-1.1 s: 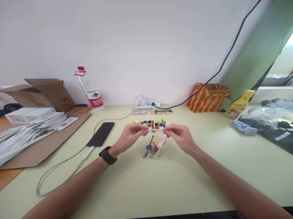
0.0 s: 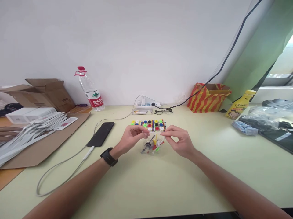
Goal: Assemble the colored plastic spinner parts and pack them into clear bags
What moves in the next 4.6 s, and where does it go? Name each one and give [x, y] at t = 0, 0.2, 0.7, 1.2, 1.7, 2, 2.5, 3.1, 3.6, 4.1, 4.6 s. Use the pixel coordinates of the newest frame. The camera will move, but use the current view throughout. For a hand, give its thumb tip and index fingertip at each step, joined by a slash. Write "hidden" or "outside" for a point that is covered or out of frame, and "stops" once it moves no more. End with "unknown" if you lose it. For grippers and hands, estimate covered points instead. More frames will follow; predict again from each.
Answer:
clear bag of spinner parts: [153, 144] [152, 144] [152, 154] [154, 158] [153, 158] [156, 162] [157, 155] [171, 158] [187, 117] [188, 117] [201, 117]
left hand: [149, 134]/[149, 134] [152, 137]/[151, 133] [155, 140]/[156, 142] [151, 142]/[148, 146] [156, 144]/[155, 147] [159, 145]/[157, 149] [154, 142]/[151, 145] [154, 140]/[151, 146] [155, 140]/[154, 150] stops
right hand: [166, 135]/[160, 136] [163, 138]/[159, 135] [159, 140]/[160, 145] [161, 145]/[165, 149] [162, 145]/[168, 149] [159, 148]/[161, 149] [165, 141]/[169, 147] [174, 143]/[177, 145] [191, 119]/[192, 121] [180, 127]/[180, 129] [188, 125]/[191, 125]

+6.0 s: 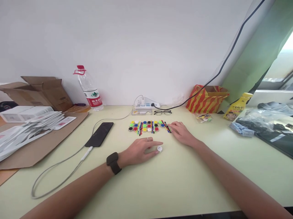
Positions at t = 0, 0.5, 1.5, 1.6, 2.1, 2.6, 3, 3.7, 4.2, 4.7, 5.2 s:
white spinner stick: [169, 126] [176, 128] [158, 143] [158, 144] [157, 147] stops
black spinner stick: [167, 127] [167, 127] [167, 127] [167, 127] [167, 127] [167, 127] [167, 127] [167, 127] [167, 127] [174, 126] [164, 129]
left hand: [158, 152]/[163, 145] [158, 151]/[160, 146] [153, 144]/[158, 145] [154, 145]/[158, 145] [152, 148]/[159, 150] [153, 155]/[158, 153] [147, 141]/[155, 138] [147, 134]/[150, 138] [145, 138]/[142, 144] stops
right hand: [173, 130]/[167, 126] [177, 125]/[176, 126] [163, 146]/[161, 147] [163, 146]/[162, 150] [164, 149]/[160, 153] [164, 150]/[162, 154] [165, 137]/[165, 135] [175, 122]/[173, 125] [173, 130]/[168, 128] [175, 126]/[175, 127] [169, 130]/[164, 130]

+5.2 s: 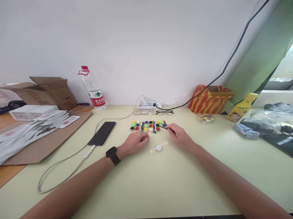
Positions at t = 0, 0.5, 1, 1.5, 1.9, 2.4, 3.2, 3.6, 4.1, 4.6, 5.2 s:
white spinner base: [158, 148] [158, 148] [158, 148] [158, 148] [158, 148] [160, 148] [175, 138] [183, 132] stops
white spinner stick: [158, 147] [158, 147] [158, 147] [158, 147] [158, 147] [160, 148] [178, 134] [183, 131] stops
black spinner stick: [164, 128] [168, 127] [166, 126] [166, 126] [167, 129] [166, 133] [176, 116] [159, 134] [155, 141] [154, 142] [150, 144]
black spinner base: [157, 125] [157, 125] [157, 125] [159, 126] [161, 129] [159, 135] [158, 140] [158, 140] [157, 143] [156, 143] [152, 145]
red spinner base: [158, 129] [164, 128] stops
left hand: [147, 138]/[145, 144] [148, 138]/[144, 143] [148, 138]/[145, 143] [148, 138]/[145, 143] [148, 137]/[145, 143] [156, 149]/[158, 150] [155, 147]/[160, 141] [155, 143]/[158, 130] [156, 145]/[159, 143] [156, 145]/[158, 144] [155, 148]/[156, 146]
right hand: [170, 130]/[165, 130] [174, 129]/[169, 129] [172, 131]/[165, 131] [172, 132]/[165, 132] [173, 131]/[169, 134] [174, 134]/[170, 137] [178, 127]/[176, 123] [165, 139]/[161, 141] [162, 142]/[159, 145] [162, 142]/[159, 145] [159, 144]/[155, 148]

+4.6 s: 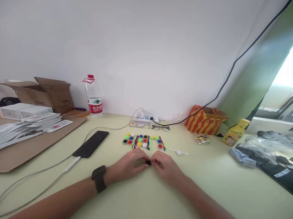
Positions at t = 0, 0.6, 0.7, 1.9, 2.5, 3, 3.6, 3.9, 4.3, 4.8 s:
red spinner stick: [162, 142] [162, 142] [162, 142] [162, 142] [162, 142] [162, 142] [162, 142] [162, 142] [164, 144] [170, 145]
left hand: [148, 166]/[151, 164] [147, 169]/[148, 166] [147, 167]/[149, 164] [149, 168]/[149, 166] [142, 146]/[144, 149] [141, 146]/[142, 151] stops
right hand: [155, 162]/[152, 166] [152, 164]/[147, 168] [152, 163]/[147, 167] [155, 167]/[150, 168] [166, 145]/[165, 154] [170, 145]/[170, 146] [167, 150]/[162, 142] [166, 150]/[161, 144] [168, 149]/[164, 148] [172, 145]/[170, 146]

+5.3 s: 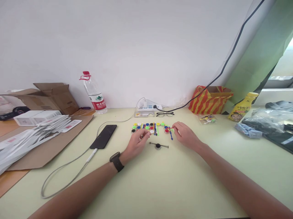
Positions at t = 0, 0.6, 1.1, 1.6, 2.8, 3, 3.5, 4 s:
black spinner stick: [158, 145] [158, 145] [158, 145] [158, 145] [185, 136] [185, 136] stops
black spinner base: [158, 146] [158, 146] [158, 146] [158, 146] [187, 136] stops
red spinner stick: [172, 128] [175, 130] [173, 153] [160, 145] [184, 136] [172, 141] [164, 150] [159, 143]
red spinner base: [167, 131] [169, 132] [169, 162] [151, 163] [151, 163] [151, 163] [161, 150] [161, 149]
left hand: [150, 133]/[151, 137] [150, 133]/[151, 137] [150, 133]/[151, 137] [150, 133]/[151, 137] [150, 133]/[151, 137] [150, 133]/[151, 137] [151, 133]/[152, 137] [157, 146]/[158, 146]
right hand: [176, 129]/[173, 130] [178, 132]/[178, 134] [179, 151]/[179, 154] [167, 144]/[164, 148] [188, 136]/[185, 138] [174, 142]/[169, 140] [166, 150]/[161, 149] [162, 144]/[160, 146]

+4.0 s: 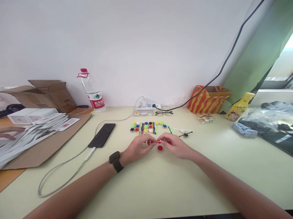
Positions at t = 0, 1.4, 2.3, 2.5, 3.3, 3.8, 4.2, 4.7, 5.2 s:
red spinner base: [160, 148] [157, 143] stops
blue spinner stick: [170, 130] [170, 130] [170, 130] [172, 133] [175, 126] [174, 127] [173, 128] [176, 129] [180, 138]
blue spinner base: [164, 126] [164, 126] [164, 126] [164, 126] [164, 126] [164, 126] [165, 126] [168, 128] [173, 142]
left hand: [156, 144]/[157, 145] [154, 147]/[157, 147] [145, 130]/[148, 129] [145, 130]/[148, 130] [146, 130]/[149, 130] stops
right hand: [161, 143]/[159, 144] [159, 141]/[159, 141] [174, 130]/[173, 131] [174, 133]/[172, 134] [176, 127]/[174, 127] [174, 129]/[173, 128] [174, 129]/[172, 129] [178, 131]/[173, 133] [181, 135]/[183, 139]

